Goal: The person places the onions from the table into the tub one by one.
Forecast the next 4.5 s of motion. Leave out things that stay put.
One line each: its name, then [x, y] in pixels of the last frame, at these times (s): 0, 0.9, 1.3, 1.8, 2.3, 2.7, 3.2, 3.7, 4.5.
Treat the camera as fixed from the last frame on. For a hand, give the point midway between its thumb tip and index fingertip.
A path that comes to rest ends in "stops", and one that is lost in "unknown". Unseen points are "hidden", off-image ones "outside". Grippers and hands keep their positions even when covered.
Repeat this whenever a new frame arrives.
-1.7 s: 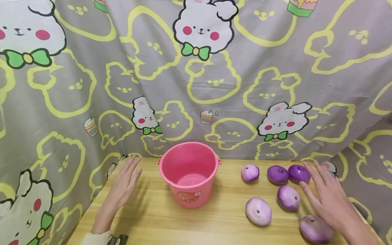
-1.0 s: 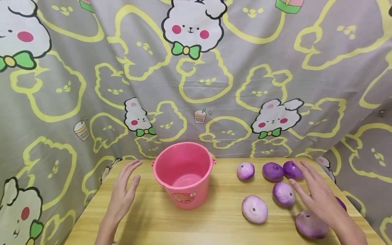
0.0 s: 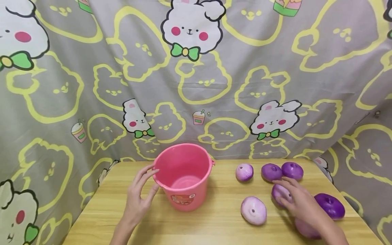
pink plastic bucket: [183, 176] [184, 177] [187, 180] [195, 187] [204, 197] [207, 199] stops
left hand: [158, 179] [166, 188] [167, 191] [171, 200] [179, 215] [183, 220] [180, 217] stops

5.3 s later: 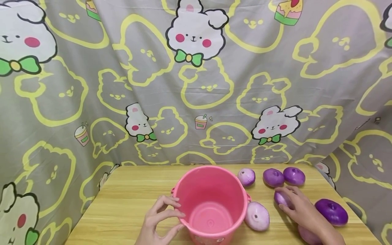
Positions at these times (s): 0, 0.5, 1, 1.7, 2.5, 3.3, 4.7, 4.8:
purple and white onion: [284, 199] [285, 199] [282, 197] [285, 188] [290, 182] [290, 177] [283, 171] [283, 171]
right hand: [279, 199] [279, 199] [276, 197] [280, 188] [286, 182] [285, 179] [286, 174] [286, 174]

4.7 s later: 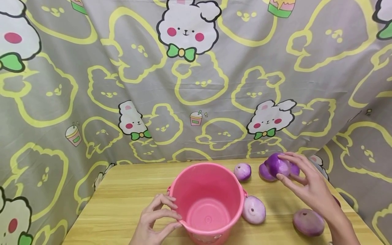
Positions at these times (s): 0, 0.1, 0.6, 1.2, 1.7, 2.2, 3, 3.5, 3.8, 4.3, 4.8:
purple and white onion: [278, 166] [278, 166] [276, 166] [270, 168] [263, 171] [255, 174] [242, 181] [235, 186] [230, 189] [225, 195] [221, 199]
right hand: [281, 168] [281, 168] [279, 168] [275, 173] [269, 177] [261, 181] [247, 190] [240, 196] [235, 200] [229, 204] [226, 209]

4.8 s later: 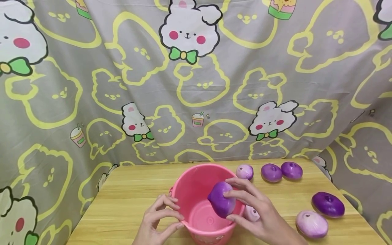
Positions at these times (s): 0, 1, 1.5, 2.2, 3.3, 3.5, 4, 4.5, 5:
purple and white onion: [222, 199] [201, 221] stops
right hand: [227, 209] [237, 205] [258, 192] [271, 185] [265, 187] [263, 188] [259, 193] [256, 198] [255, 202]

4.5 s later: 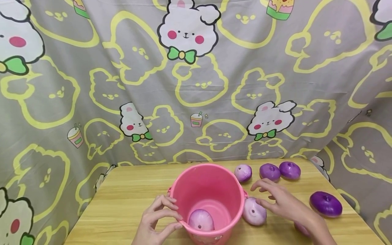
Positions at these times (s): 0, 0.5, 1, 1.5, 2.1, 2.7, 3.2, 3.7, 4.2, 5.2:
pale lilac onion: [254, 212] [254, 212] [254, 212] [253, 211] [252, 213] [253, 214] [252, 213] [253, 214] [254, 212] [258, 203]
right hand: [255, 198] [253, 202] [251, 202] [250, 204] [249, 210] [250, 214] [249, 213] [250, 213] [252, 211] [256, 202]

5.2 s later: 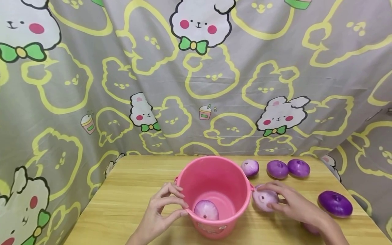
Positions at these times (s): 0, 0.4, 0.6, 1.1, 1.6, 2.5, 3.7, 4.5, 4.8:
pale lilac onion: [265, 198] [268, 193] [268, 191] [270, 187] [272, 183] [275, 179] [275, 174] [273, 174] [272, 173]
right hand: [263, 198] [266, 194] [267, 192] [269, 189] [272, 186] [275, 182] [277, 179] stops

